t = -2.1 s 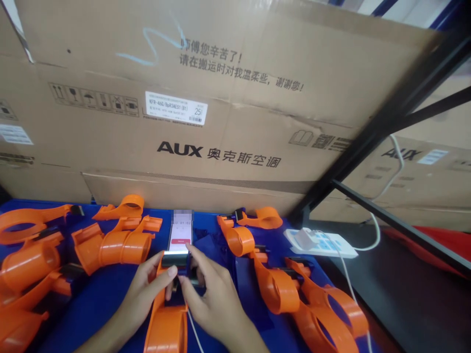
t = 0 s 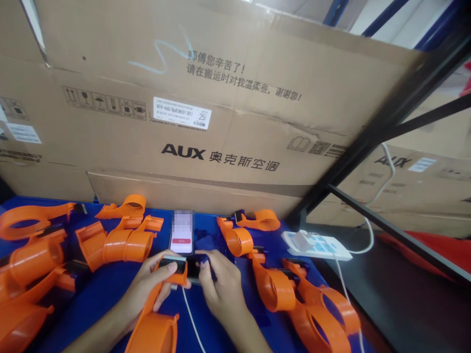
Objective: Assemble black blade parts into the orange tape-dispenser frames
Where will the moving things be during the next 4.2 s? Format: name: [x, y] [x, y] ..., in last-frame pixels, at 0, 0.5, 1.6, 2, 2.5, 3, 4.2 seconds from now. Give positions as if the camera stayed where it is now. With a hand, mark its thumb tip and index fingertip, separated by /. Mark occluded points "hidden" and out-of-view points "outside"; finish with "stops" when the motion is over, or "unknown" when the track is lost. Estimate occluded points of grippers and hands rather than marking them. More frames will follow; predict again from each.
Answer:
orange tape-dispenser frame: [153, 324] [160, 315] [132, 303] [139, 302] [163, 325] [126, 306] [133, 308]
black blade part: [174, 265] [173, 261] [189, 264] [186, 269] hidden hidden hidden
silver metal blade: hidden hidden hidden [155, 239] [182, 264] [190, 283] [160, 282]
small blue plastic clip: [204, 263] [224, 242] hidden hidden hidden hidden hidden
left hand: [178, 259]/[184, 263] [179, 258]/[182, 260] [145, 240]/[156, 237] [151, 239]/[165, 239] [179, 262]/[186, 264] [136, 236]/[153, 238] [144, 240]/[159, 243]
right hand: [205, 258]/[194, 253] [229, 238]/[230, 228] [187, 268]/[187, 263] [182, 267]/[176, 263] [183, 264]/[181, 262] [189, 277]/[183, 281] [164, 287]/[165, 289]

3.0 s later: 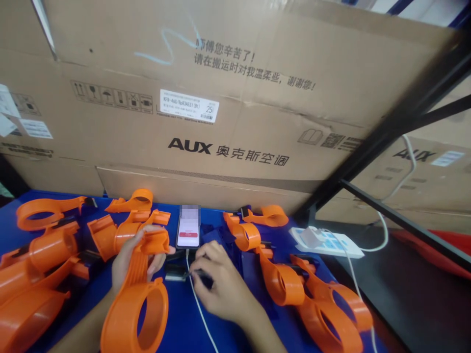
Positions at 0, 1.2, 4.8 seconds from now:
orange tape-dispenser frame: [138, 294] [144, 295] [59, 283]
orange tape-dispenser frame: [33, 309] [33, 309] [178, 306]
silver metal blade: [199, 275] [169, 273] hidden
right hand: [197, 269]/[191, 272] [173, 278]/[173, 280] [192, 256]/[192, 253]

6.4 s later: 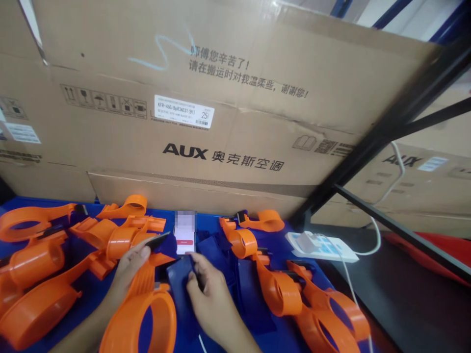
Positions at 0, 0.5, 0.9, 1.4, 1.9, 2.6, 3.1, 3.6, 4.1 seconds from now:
orange tape-dispenser frame: [159, 314] [152, 316] [162, 320] [176, 318] [171, 321] [157, 323] [156, 329] [164, 325] [168, 327]
dark blue plastic plate: [182, 281] [210, 250] stops
black blade part: [172, 251] [169, 251] [174, 256] [178, 259] [175, 263] [178, 261] [171, 264] stops
small blue plastic clip: [185, 255] [182, 256] [188, 261] [191, 265] [188, 270] [184, 268] [186, 271] [183, 274] [187, 275]
right hand: [193, 267]/[186, 253] [224, 251]/[219, 236] [218, 250]/[214, 239] [191, 273]/[188, 250] [190, 276]/[181, 256] [189, 280]/[184, 250] [191, 283]/[188, 251] [184, 286]/[184, 251] [190, 281]/[185, 252]

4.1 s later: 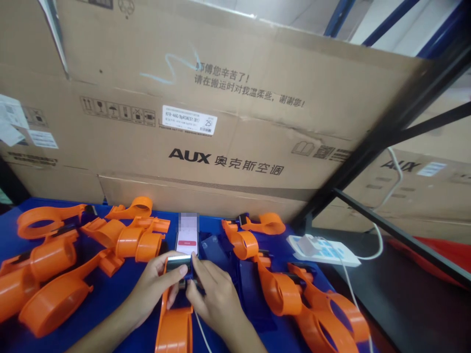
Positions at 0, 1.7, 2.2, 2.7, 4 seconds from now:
orange tape-dispenser frame: [174, 320] [169, 317] [169, 312] [167, 309] [151, 310]
black blade part: [178, 263] [176, 263] [177, 259] [174, 257] [199, 262]
left hand: [188, 263]/[192, 256] [184, 260]/[186, 261] [184, 258]/[186, 258] [182, 255]/[182, 253] [163, 237]/[175, 246]
right hand: [194, 278]/[189, 251] [236, 274]/[223, 270] unknown

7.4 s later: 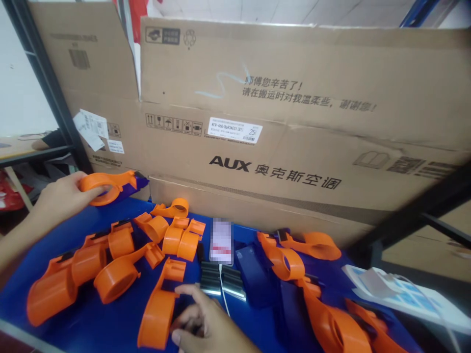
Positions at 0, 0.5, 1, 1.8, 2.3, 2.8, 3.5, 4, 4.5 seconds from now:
orange tape-dispenser frame: [105, 185] [202, 275] [240, 298] [219, 302] [224, 309] [227, 314] [231, 322] [229, 317] [226, 316]
dark blue plastic plate: [127, 193] [229, 286] [236, 264] [223, 273] [230, 280] [292, 290] hidden hidden hidden
black blade part: [140, 177] [251, 266] [234, 237] [221, 247] [215, 247] [221, 253] [230, 262] [226, 262] [224, 263]
small blue plastic clip: hidden [260, 286] [248, 243] [234, 253] [227, 253] [234, 260] [244, 270] [238, 274] [237, 274]
left hand: [108, 186]/[91, 189] [197, 290]/[190, 260] [214, 302]/[222, 296] [221, 248]/[219, 248] [214, 253]/[218, 254] unknown
right hand: [172, 342]/[175, 292] [247, 280]/[239, 249] [245, 252]/[237, 245] [233, 263]/[237, 284] [238, 264]/[238, 284] [300, 274]/[291, 263] [269, 279]/[261, 262] [239, 281]/[236, 253] [239, 278]/[234, 248]

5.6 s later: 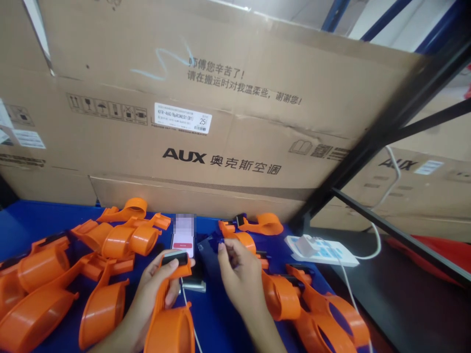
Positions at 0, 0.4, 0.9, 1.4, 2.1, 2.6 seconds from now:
orange tape-dispenser frame: [169, 320] [168, 317] [175, 323] [154, 310] [160, 319] [165, 324]
black blade part: [174, 259] [173, 256] [180, 261] [202, 256] [193, 268] hidden
small blue plastic clip: [223, 243] [233, 243] hidden hidden hidden hidden
left hand: [178, 257]/[185, 255] [175, 255]/[183, 252] [186, 261]/[187, 262] [163, 243]/[167, 255] [171, 250]/[175, 253] [177, 254]/[180, 256]
right hand: [221, 245]/[219, 252] [235, 243]/[232, 238] [197, 270]/[188, 249] [206, 261]/[203, 256] [198, 271]/[195, 270] [200, 259]/[195, 254]

